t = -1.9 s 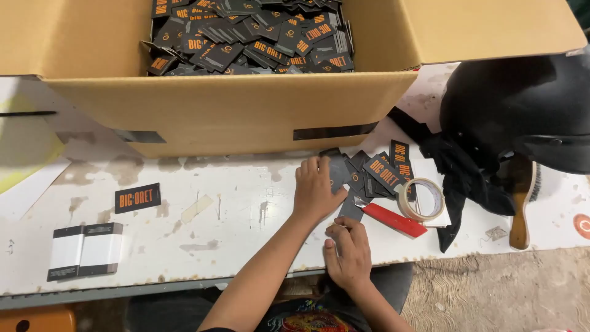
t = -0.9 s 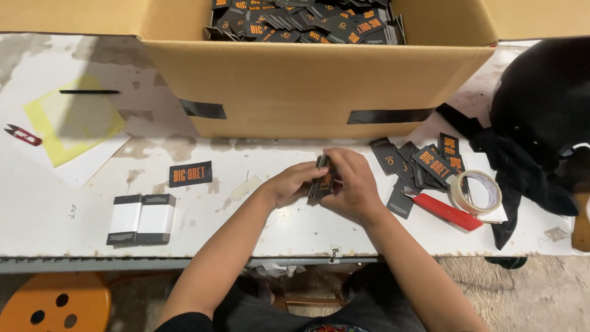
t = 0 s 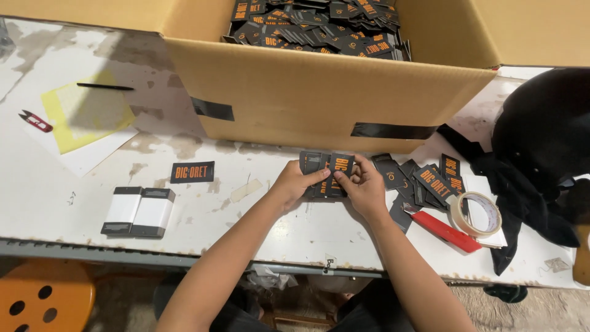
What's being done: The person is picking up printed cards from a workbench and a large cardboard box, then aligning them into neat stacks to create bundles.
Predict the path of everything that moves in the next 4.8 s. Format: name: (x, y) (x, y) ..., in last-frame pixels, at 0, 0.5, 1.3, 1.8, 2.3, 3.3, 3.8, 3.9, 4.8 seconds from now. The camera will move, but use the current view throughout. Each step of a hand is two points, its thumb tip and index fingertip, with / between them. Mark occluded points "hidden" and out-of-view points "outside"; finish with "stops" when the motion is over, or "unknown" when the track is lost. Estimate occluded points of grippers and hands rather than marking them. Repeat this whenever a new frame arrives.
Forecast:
stack of black printed cards: (325, 175) (306, 194) (264, 182) (279, 186) (275, 185) (285, 189) (288, 184) (283, 186) (285, 196)
black card with orange logo and barcode sticker: hidden hidden (302, 181) (314, 183) (307, 177) (344, 161) (339, 163) (339, 163) (323, 182)
black BIG-ORET card: hidden hidden (346, 187) (342, 188) (334, 198) stops
left hand: (334, 173)/(333, 168) (318, 186)/(312, 186) (301, 176)/(290, 176) (315, 196)/(307, 190) (311, 195)/(301, 189) (289, 181)/(306, 178) (299, 177)/(296, 183) (280, 176)/(290, 180) (320, 200)/(312, 171)
right hand: (338, 174)/(347, 156) (321, 196)/(324, 174) (348, 185)/(349, 180) (324, 197)/(342, 188) (341, 175)/(337, 168) (362, 168)/(353, 178) (358, 169)/(352, 179) (356, 169)/(352, 180) (341, 184)/(338, 195)

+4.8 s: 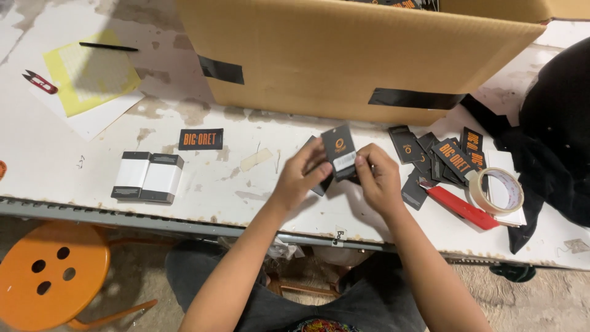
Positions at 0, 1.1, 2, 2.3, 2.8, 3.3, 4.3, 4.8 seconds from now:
red utility knife: (460, 206) (361, 198) stops
black card with orange logo and barcode sticker: (341, 152) (324, 180) (326, 180) (327, 181) (326, 180) (326, 181) (330, 184) (333, 185)
left hand: (337, 171)/(329, 140) (332, 190)/(334, 185) (336, 193)/(337, 194) (337, 193)/(338, 195) (336, 192)/(337, 193) (337, 193)/(340, 193) (338, 190)/(343, 192) (333, 184)/(343, 188)
right hand: (360, 155)/(356, 167) (348, 198)/(348, 190) (350, 200)/(345, 190) (350, 200)/(346, 189) (351, 199)/(347, 189) (349, 199)/(344, 188) (346, 194)/(346, 199) (345, 199)/(351, 193)

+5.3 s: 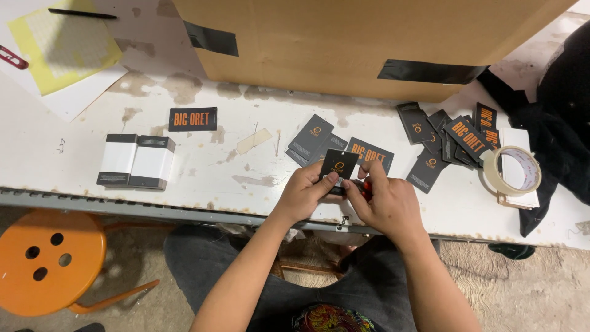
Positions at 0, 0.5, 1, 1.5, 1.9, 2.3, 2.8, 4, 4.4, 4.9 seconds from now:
red utility knife: (366, 187) (364, 189) (363, 192) (362, 194) (363, 192) (362, 193) (383, 175) (429, 165) stops
black card with orange logo and barcode sticker: (337, 171) (338, 172) (339, 173) (339, 174) (343, 172) (343, 173) (324, 154) (333, 168) (333, 170) (328, 166)
left hand: (337, 169)/(347, 173) (342, 171)/(349, 179) (340, 174)/(344, 182) (342, 172)/(346, 181) (335, 171)/(354, 176) (336, 170)/(358, 168) (307, 152)/(344, 161) (330, 176)/(351, 171) (332, 177)/(349, 172) (327, 172)/(344, 168)
right hand: (350, 187)/(363, 178) (348, 187)/(365, 185) (347, 189)/(363, 188) (347, 191)/(362, 189) (348, 189)/(364, 188) (345, 191)/(360, 189) (377, 178)/(386, 169) (339, 183)/(338, 187) (340, 192)/(340, 199) (337, 196)/(337, 203)

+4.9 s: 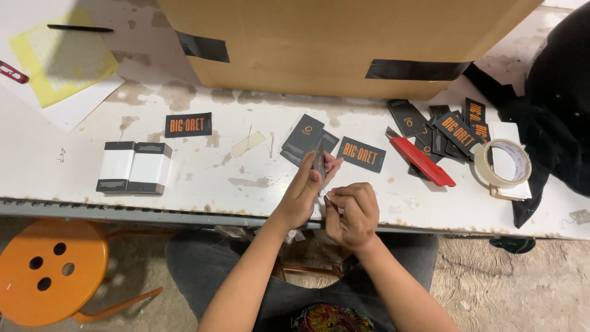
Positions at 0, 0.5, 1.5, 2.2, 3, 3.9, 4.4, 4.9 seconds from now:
stack of black printed cards: (306, 140) (306, 140) (306, 140) (306, 140) (306, 140) (306, 140) (295, 144) (264, 170)
black card with orange logo and barcode sticker: (319, 163) (301, 159) (296, 165) (293, 161) (282, 158) (262, 164) (156, 94) (156, 94)
black BIG-ORET card: (361, 154) (361, 154) (361, 154) (361, 154) (355, 152) (310, 157) (245, 174) (264, 170)
left hand: (317, 169)/(335, 165) (274, 149)/(323, 147) (273, 147)/(320, 162) (263, 147)/(308, 161) (251, 150)/(297, 144) (282, 156)/(276, 153) (228, 168)/(264, 166) (246, 157)/(268, 136)
right hand: (329, 193)/(329, 199) (331, 220)/(342, 220) (411, 255)/(406, 267) (295, 211)/(288, 180) (367, 170)/(370, 154) (327, 163)/(323, 163) (295, 155)/(299, 124) (344, 156)/(351, 136)

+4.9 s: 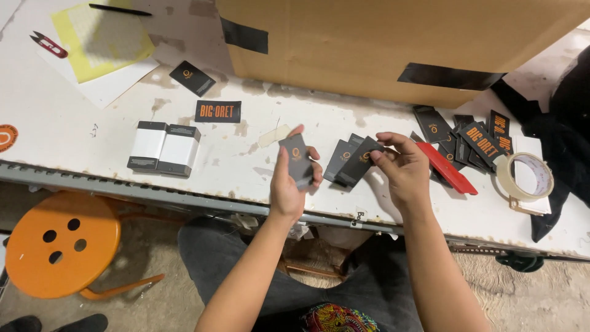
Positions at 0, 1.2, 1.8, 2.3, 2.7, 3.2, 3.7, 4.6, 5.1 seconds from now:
stack of black printed cards: (297, 160) (325, 179) (310, 157) (306, 157) (325, 183) (323, 182) (324, 187) (323, 175) (326, 172)
black card with orange logo: hidden (348, 152) (346, 164) (367, 169) (332, 180) (326, 180) (327, 185) (325, 174) hidden
black card with orange logo: hidden (370, 149) (370, 149) (370, 149) (370, 149) (370, 149) (370, 149) (354, 157) (330, 167)
left hand: (282, 146)/(302, 128) (316, 154)/(346, 170) (305, 152)/(321, 138) (297, 148)/(316, 135) (324, 171)/(344, 173) (326, 169)/(335, 175) (331, 182)/(337, 177) (328, 179)/(331, 160) (333, 175)/(335, 153)
right hand: (372, 155)/(380, 136) (320, 210)/(332, 175) (353, 170)/(359, 140) (378, 169)/(386, 154) (336, 171)/(343, 154) (315, 215)/(326, 182) (318, 218)/(328, 186) (372, 170)/(378, 165) (345, 178)/(344, 179)

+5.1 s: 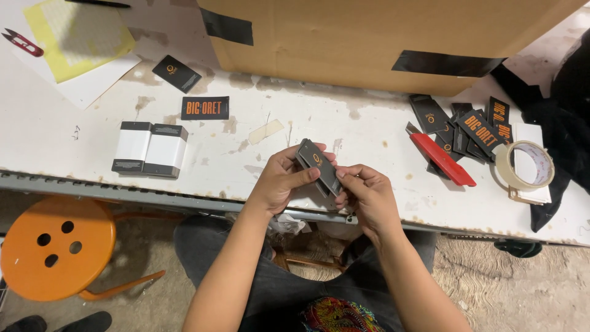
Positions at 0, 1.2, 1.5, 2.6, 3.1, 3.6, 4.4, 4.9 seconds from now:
stack of black printed cards: (319, 168) (312, 162) (321, 179) (313, 181) (314, 180) (311, 179) (312, 180) (352, 244)
red utility knife: (442, 158) (442, 158) (442, 158) (442, 158) (411, 151) (319, 112) (303, 116) (303, 116)
black card with orange logo: (442, 156) (442, 156) (442, 156) (442, 156) (442, 156) (442, 156) (409, 166) (417, 180)
black card with orange logo: (319, 167) (314, 162) (323, 179) (319, 181) (321, 180) (317, 180) (321, 180) (356, 247)
left hand: (324, 173)/(326, 149) (318, 158)/(317, 145) (329, 182)/(331, 165) (315, 186)/(329, 168) (314, 183)/(328, 168) (311, 178)/(327, 165) (310, 179)/(328, 166) (343, 236)/(373, 228)
right hand: (338, 174)/(337, 175) (333, 180)/(328, 173) (317, 214)/(330, 184) (401, 167)/(425, 149) (406, 164)/(413, 154) (302, 134)/(319, 113) (408, 178)/(422, 176) (418, 185)/(430, 179)

